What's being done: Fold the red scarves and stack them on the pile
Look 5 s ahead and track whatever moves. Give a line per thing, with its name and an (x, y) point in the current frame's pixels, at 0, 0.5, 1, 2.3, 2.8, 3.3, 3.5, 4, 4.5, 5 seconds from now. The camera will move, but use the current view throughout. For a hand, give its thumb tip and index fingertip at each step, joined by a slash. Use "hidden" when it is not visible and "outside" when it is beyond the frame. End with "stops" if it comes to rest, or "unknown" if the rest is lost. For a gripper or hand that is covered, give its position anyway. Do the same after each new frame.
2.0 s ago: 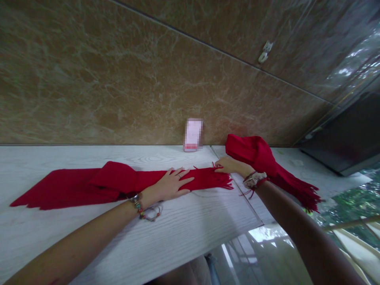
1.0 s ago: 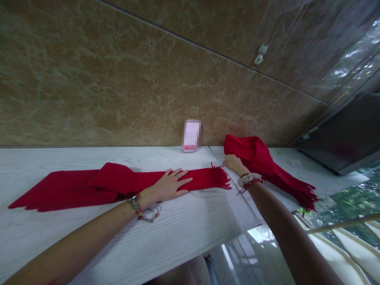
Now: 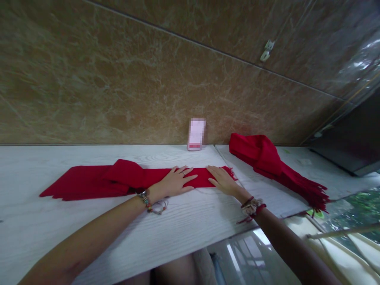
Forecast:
red fringed scarf: (137, 177) (146, 180) (150, 180) (135, 183) (119, 184) (128, 184) (120, 185) (133, 185) (116, 187) (112, 187)
left hand: (194, 188)/(197, 177) (126, 175)/(128, 157) (63, 173)/(72, 162) outside outside unknown
right hand: (208, 179)/(205, 169) (176, 184)/(172, 167) (163, 193)/(159, 175) (167, 192)/(162, 177) (155, 194)/(148, 178) (157, 195)/(151, 179) (162, 194)/(154, 178) unknown

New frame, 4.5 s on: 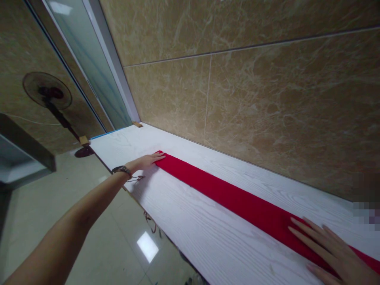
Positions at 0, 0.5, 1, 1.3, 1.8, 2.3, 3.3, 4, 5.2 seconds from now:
red fringed scarf: (249, 208) (247, 206) (246, 205) (244, 203) (243, 202) (267, 217) (262, 212) (259, 209) (244, 204)
left hand: (154, 162)/(165, 156) (180, 179)/(186, 164) (162, 159)/(177, 157) (157, 166)/(174, 162) (181, 167)/(185, 160) (200, 173)/(203, 167) outside outside (182, 168)/(187, 164)
right hand: (298, 261)/(282, 230) (270, 233)/(254, 215) (278, 223)/(252, 208) (275, 228)/(251, 215) (264, 236)/(251, 213) (336, 274)/(315, 238) outside outside (261, 218)/(251, 202)

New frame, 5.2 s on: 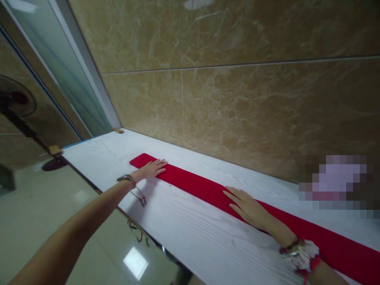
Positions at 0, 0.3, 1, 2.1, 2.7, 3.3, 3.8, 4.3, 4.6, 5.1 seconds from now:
red fringed scarf: (217, 195) (213, 193) (214, 194) (232, 202) (213, 190) (222, 186) (224, 185) (224, 185) (226, 186) (249, 192)
right hand: (228, 204)/(222, 192) (228, 203)/(221, 193) (227, 203)/(222, 192) (255, 212)/(248, 197) (356, 258)/(349, 245) outside/(376, 240) outside (304, 218)/(286, 197) (290, 220)/(279, 210) (293, 198)/(283, 190)

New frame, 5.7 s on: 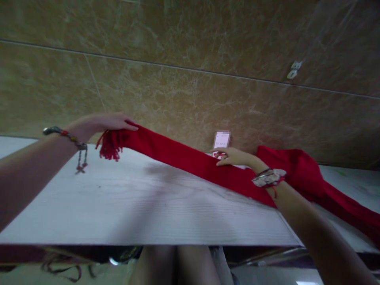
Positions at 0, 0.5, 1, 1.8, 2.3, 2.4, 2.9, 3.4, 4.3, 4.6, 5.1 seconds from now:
red fringed scarf: (190, 161) (173, 175) (154, 171) (156, 166) (141, 167) (141, 167) (146, 166) (146, 166) (158, 165) (161, 165) (162, 165)
left hand: (142, 130)/(139, 133) (150, 165)/(149, 157) unknown
right hand: (218, 165)/(211, 154) (223, 178)/(220, 171) (241, 180)/(240, 179) (251, 156)/(251, 156) (211, 173)/(204, 168) (212, 171)/(204, 166) (202, 177)/(196, 174) (202, 166)/(203, 158) (212, 165)/(210, 157) (215, 163)/(212, 152) (200, 173)/(198, 164)

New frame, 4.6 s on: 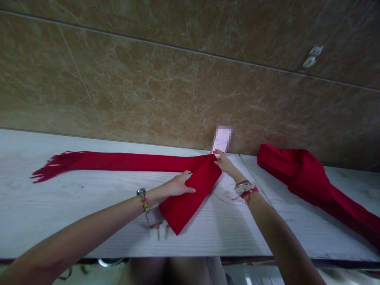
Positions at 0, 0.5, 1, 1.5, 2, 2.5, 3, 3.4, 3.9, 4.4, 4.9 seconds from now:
red fringed scarf: (154, 163) (155, 163) (163, 164) (142, 162) (144, 163) (164, 164) (185, 166) (184, 165) (190, 165) (187, 165) (183, 165)
left hand: (195, 194)/(195, 177) (184, 195)/(181, 177) (152, 170)/(149, 156) (99, 165)/(107, 160) (95, 160)/(98, 155) (128, 152)/(137, 147) (162, 163)/(171, 167) (157, 160)/(164, 165) (179, 171)/(187, 170) (183, 185)/(191, 184) (186, 197)/(191, 198)
right hand: (214, 161)/(211, 149) (198, 173)/(196, 162) (195, 183)/(190, 173) (148, 169)/(144, 160) (151, 172)/(148, 163) (192, 192)/(187, 190) (205, 192)/(197, 192) (206, 193)/(201, 197) (212, 196)/(206, 196) (207, 198)/(201, 201) (207, 197)/(203, 202)

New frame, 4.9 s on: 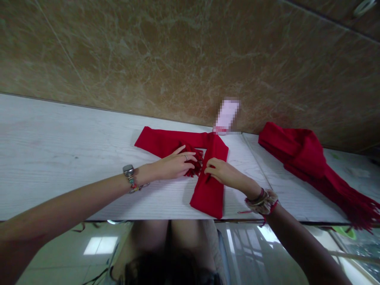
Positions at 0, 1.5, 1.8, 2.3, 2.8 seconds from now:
red fringed scarf: (185, 139) (188, 140) (192, 141) (195, 149) (196, 157)
left hand: (188, 171)/(193, 172) (197, 176)/(202, 170) (176, 150)/(186, 137) (199, 142)/(197, 145) (202, 148)/(205, 147)
right hand: (208, 171)/(204, 176) (223, 181)/(221, 179) (223, 170)/(221, 171) (221, 160)/(218, 162) (211, 148)/(209, 149)

